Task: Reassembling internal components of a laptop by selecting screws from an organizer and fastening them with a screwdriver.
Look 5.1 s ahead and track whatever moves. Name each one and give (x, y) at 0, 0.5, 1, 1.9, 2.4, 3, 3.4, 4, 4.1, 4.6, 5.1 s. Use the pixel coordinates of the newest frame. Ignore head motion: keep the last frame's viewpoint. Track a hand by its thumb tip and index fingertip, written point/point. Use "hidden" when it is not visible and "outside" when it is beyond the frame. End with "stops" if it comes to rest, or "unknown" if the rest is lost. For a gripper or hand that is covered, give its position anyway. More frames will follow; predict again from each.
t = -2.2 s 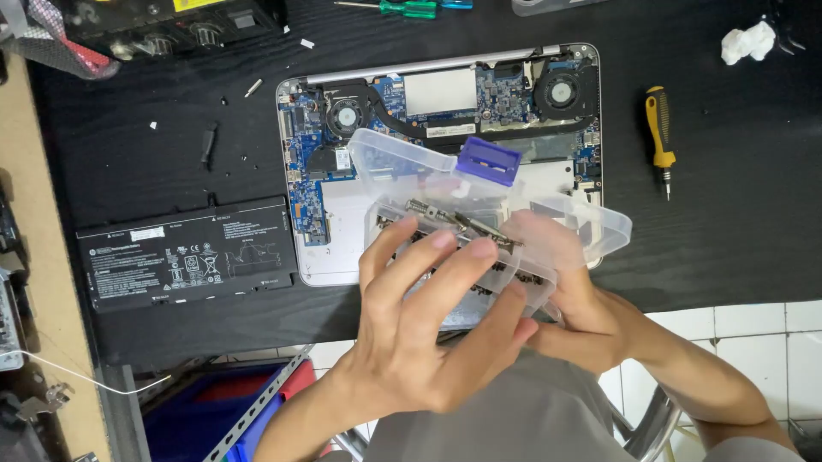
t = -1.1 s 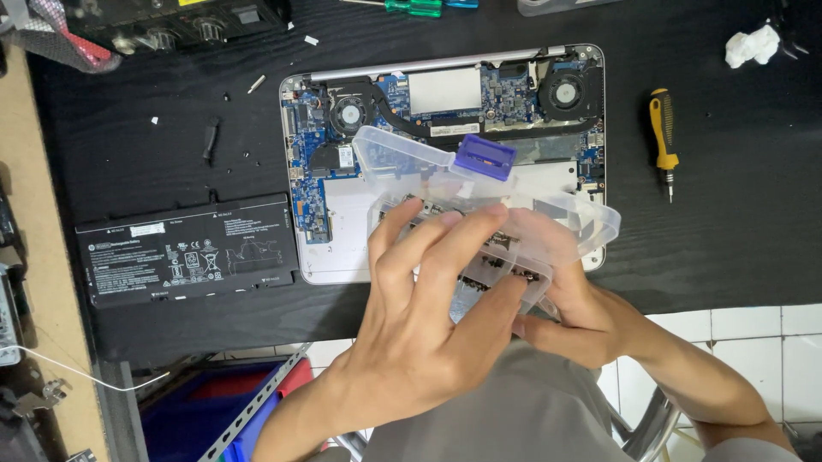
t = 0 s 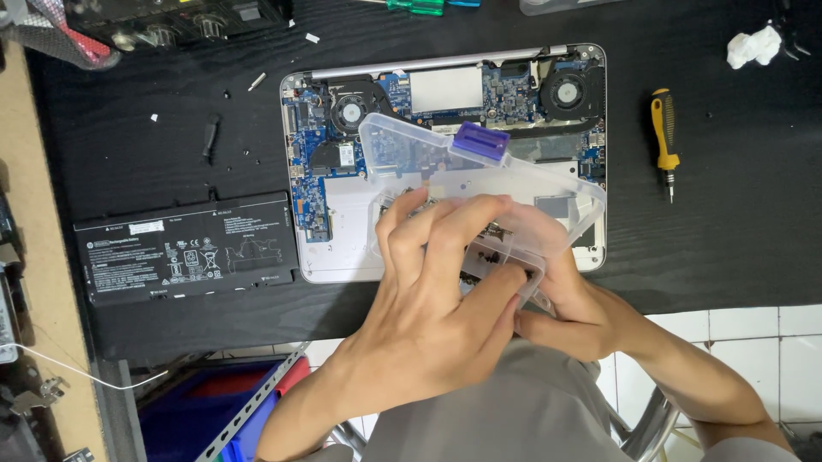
clear plastic screw organizer box: (482, 216) (483, 219) (480, 214) (475, 213) (474, 222) (481, 216) (672, 126) (795, 193) (791, 191) (768, 185) (771, 179)
tiny silver screw: hidden hidden hidden hidden (487, 325) hidden hidden hidden hidden (484, 295) (512, 289)
left hand: (497, 277)/(504, 282) (494, 278)/(515, 281) (483, 281)/(497, 289) (496, 271)/(486, 290) (476, 310)/(474, 312) (478, 324)/(485, 332) (445, 302)/(440, 311) (466, 253)/(471, 255) (471, 253)/(474, 257) (477, 293)/(428, 261) (514, 297)/(503, 294)
right hand: (518, 307)/(500, 203) (520, 312)/(508, 205) (514, 309)/(500, 206) (508, 304)/(497, 201) (508, 304)/(503, 197) (517, 308)/(512, 193) (721, 238)/(725, 113) (796, 280)/outside (806, 277)/(811, 227) (793, 243)/(779, 248) (757, 276)/(743, 260)

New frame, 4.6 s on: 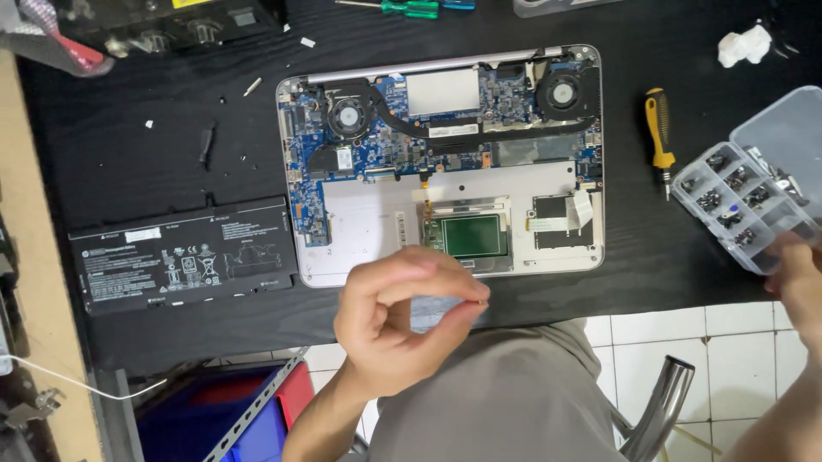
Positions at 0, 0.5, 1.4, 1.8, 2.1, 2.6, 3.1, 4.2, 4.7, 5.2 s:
yellow and black screwdriver: (659, 135) (659, 135) (659, 135) (659, 135) (659, 135) (663, 141) (659, 107) (475, 353) (473, 348) (474, 346)
tiny silver screw: (484, 302) (512, 295) (558, 284) (572, 296) (609, 304) (667, 299) (728, 294) (562, 310) (557, 312) (556, 306)
left hand: (477, 300)/(427, 269) (513, 302)/(503, 301) (557, 307)/(565, 317) (554, 290)/(530, 273) (562, 153)/(595, 141) (636, 131)/(668, 131) (651, 122)/(654, 109) (476, 375)/(444, 338) (478, 368)/(446, 338) (481, 365)/(449, 337)
right hand: (784, 240)/(770, 245) (751, 274)/(737, 259) (547, 289)/(547, 281) (579, 293)/(564, 295) (611, 302)/(594, 304) (604, 315)/(593, 316) (743, 293)/(708, 294) (568, 309)/(559, 308) (563, 310)/(556, 309) (556, 302)/(547, 296)

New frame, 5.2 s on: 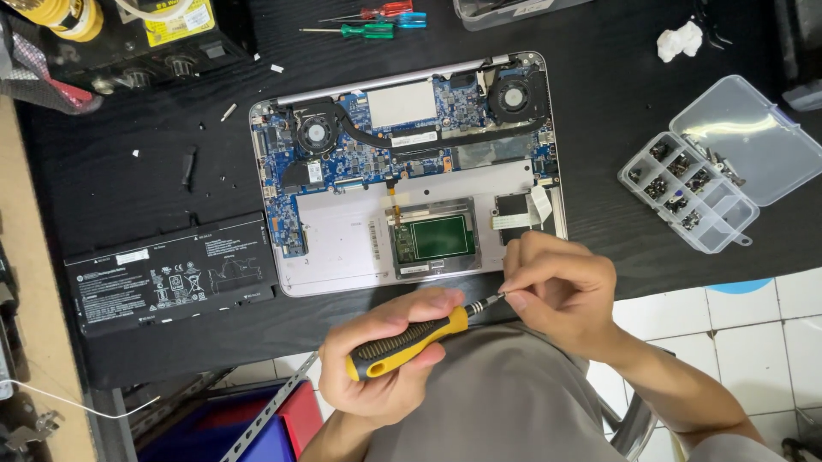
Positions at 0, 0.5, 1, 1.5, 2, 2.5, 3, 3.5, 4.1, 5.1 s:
yellow and black screwdriver: (419, 335) (414, 333) (412, 334) (321, 288) (345, 260) (383, 267) (390, 270) (396, 275) (428, 270) (410, 265)
left hand: (428, 354)/(396, 328) (424, 350)/(391, 327) (424, 351)/(391, 328) (329, 285)/(307, 271) (343, 261)/(338, 246) (397, 265)/(380, 254) (409, 269)/(393, 258) (417, 273)/(402, 261) (435, 275)/(445, 255) (424, 276)/(430, 252)
right hand: (508, 293)/(501, 289) (504, 292)/(498, 288) (504, 290)/(497, 285) (480, 297)/(468, 271) (447, 331)/(445, 265) (474, 297)/(448, 264) (474, 298)/(449, 264) (477, 301)/(443, 268) (479, 293)/(448, 273) (474, 298)/(447, 269)

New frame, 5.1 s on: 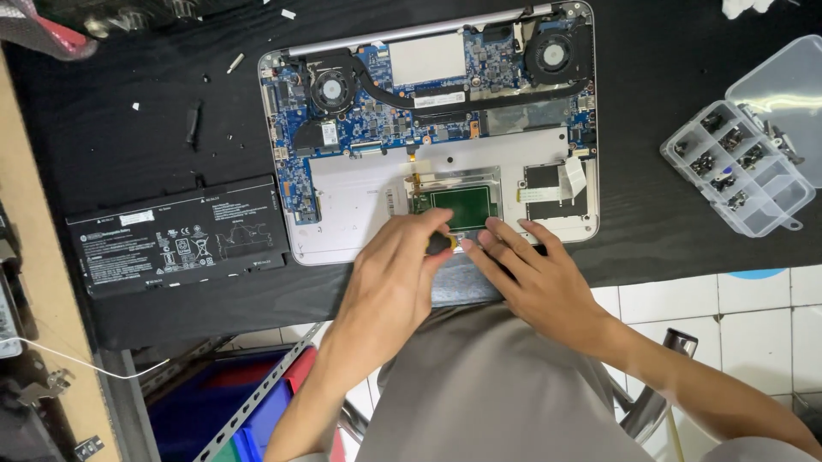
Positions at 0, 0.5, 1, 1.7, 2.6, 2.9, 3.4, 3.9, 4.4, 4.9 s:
yellow and black screwdriver: (442, 241) (456, 257) (444, 251) (430, 242) (433, 247) (435, 249) (450, 251) (453, 259) (456, 268) (464, 263)
left hand: (452, 253)/(459, 227) (463, 262)/(475, 246) (471, 251)/(491, 230) (445, 244)/(448, 239) (440, 243)/(447, 235) (445, 246)/(452, 235) (440, 249)/(462, 242) (464, 262)/(453, 239) (465, 264)/(442, 261) (450, 256)/(454, 259)
right hand: (495, 277)/(469, 245) (495, 277)/(474, 246) (503, 265)/(486, 257) (496, 269)/(469, 242) (496, 270)/(468, 241) (498, 268)/(469, 242) (501, 303)/(482, 233) (444, 268)/(443, 257) (449, 252)/(445, 259) (470, 244)/(442, 253)

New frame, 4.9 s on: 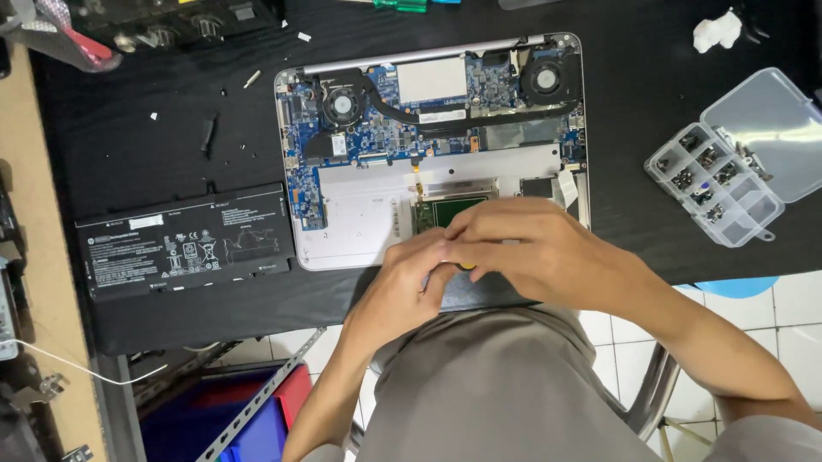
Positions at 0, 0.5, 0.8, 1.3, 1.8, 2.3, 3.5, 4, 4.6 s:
yellow and black screwdriver: (465, 263) hidden hidden hidden (460, 270) (433, 268) (408, 286) (412, 292) (411, 307)
left hand: (451, 259)/(455, 261) (463, 254)/(452, 258) (463, 253)/(450, 261) (459, 254)/(444, 269) (472, 263)/(456, 260) (448, 260)/(460, 253) (424, 253)/(422, 244) (424, 257)/(421, 247) (403, 279)/(420, 260)
right hand: (471, 245)/(446, 251) (472, 238)/(444, 263) (453, 262)/(454, 265) (440, 277)/(448, 267) (448, 293)/(449, 264) (453, 326)/(447, 252) (485, 248)/(490, 243) (492, 246)/(496, 241) (490, 261)/(491, 257)

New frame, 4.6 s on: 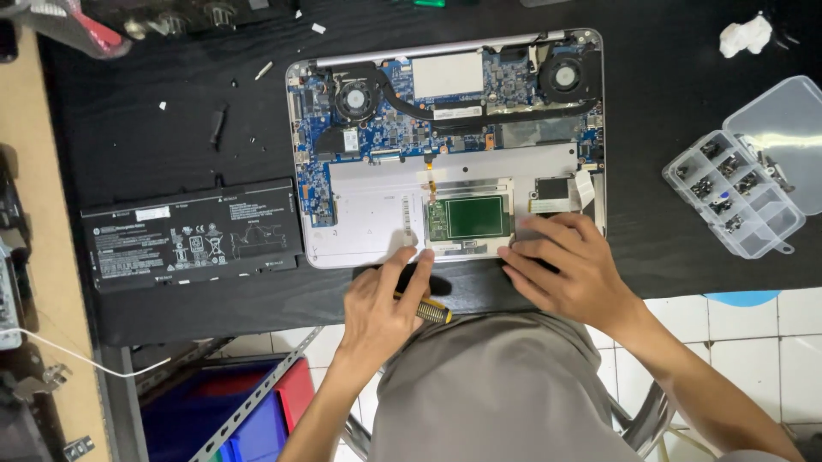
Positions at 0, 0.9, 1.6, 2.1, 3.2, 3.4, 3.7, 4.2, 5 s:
clear plastic screw organizer box: (755, 168) (755, 168) (755, 168) (755, 168) (745, 150) (721, 157) (596, 148) (506, 202) (524, 222)
yellow and black screwdriver: (419, 305) (421, 308) (418, 301) (428, 320) (522, 219) (511, 216) (410, 258) (328, 331) (317, 340)
left hand: (412, 277)/(429, 258) (421, 273)/(431, 248) (418, 268)/(431, 249) (444, 268)/(448, 257) (566, 213)/(562, 161) (574, 206)/(577, 153) (465, 223)/(469, 175) (392, 288)/(394, 246) (381, 299)/(382, 250)
right hand: (501, 262)/(502, 258) (502, 256)/(497, 251) (507, 257)/(498, 245) outside/(812, 244) (797, 204)/(805, 176) (762, 205)/(774, 170) (645, 175)/(657, 96) (602, 203)/(567, 151) (647, 249)/(545, 188)

